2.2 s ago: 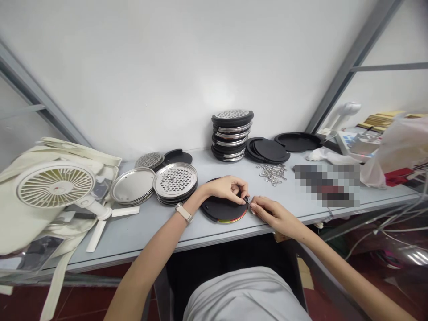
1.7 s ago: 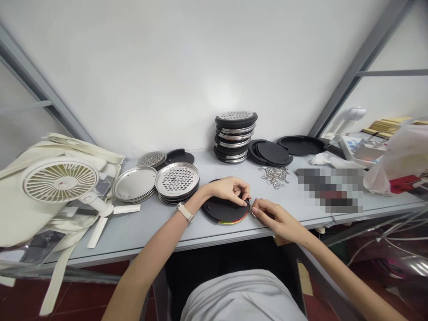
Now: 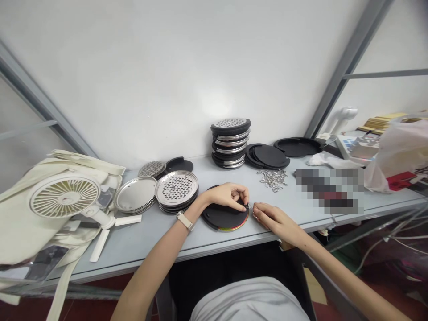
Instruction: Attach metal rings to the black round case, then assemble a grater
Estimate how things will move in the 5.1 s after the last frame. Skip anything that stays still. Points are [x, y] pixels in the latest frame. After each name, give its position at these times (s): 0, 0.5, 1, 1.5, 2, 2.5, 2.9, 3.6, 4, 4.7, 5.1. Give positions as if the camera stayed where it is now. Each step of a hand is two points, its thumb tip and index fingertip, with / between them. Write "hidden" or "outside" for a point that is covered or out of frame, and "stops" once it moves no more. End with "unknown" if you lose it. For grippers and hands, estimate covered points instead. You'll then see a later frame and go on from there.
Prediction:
left hand: [246, 212]/[246, 205] [247, 212]/[248, 206] [247, 212]/[251, 205] [246, 212]/[251, 204] [246, 213]/[250, 205] [246, 213]/[249, 206] [247, 213]/[250, 207] [247, 208]/[252, 208] [249, 203]/[242, 200] [244, 204]/[249, 202] [248, 203]/[250, 204]

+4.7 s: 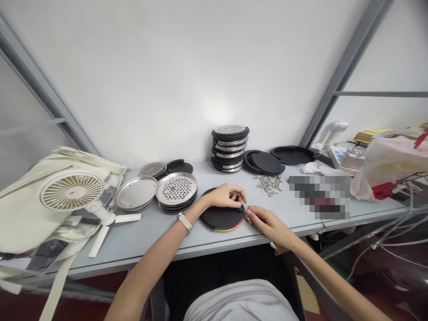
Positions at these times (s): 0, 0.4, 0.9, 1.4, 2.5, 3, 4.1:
left hand: [240, 206]/[245, 204] [244, 205]/[246, 207] [246, 207]/[241, 205] [246, 206]/[243, 207] [242, 215]/[244, 208] stops

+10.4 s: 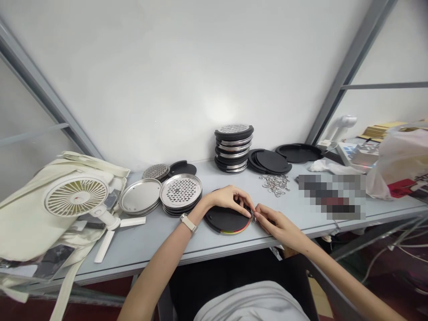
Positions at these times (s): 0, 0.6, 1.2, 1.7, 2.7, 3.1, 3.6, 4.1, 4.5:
left hand: [252, 218]/[256, 212] [252, 218]/[255, 212] [252, 217]/[250, 212] [253, 210]/[252, 205] [247, 218]/[251, 210] [247, 218]/[248, 208] [249, 218]/[250, 210] stops

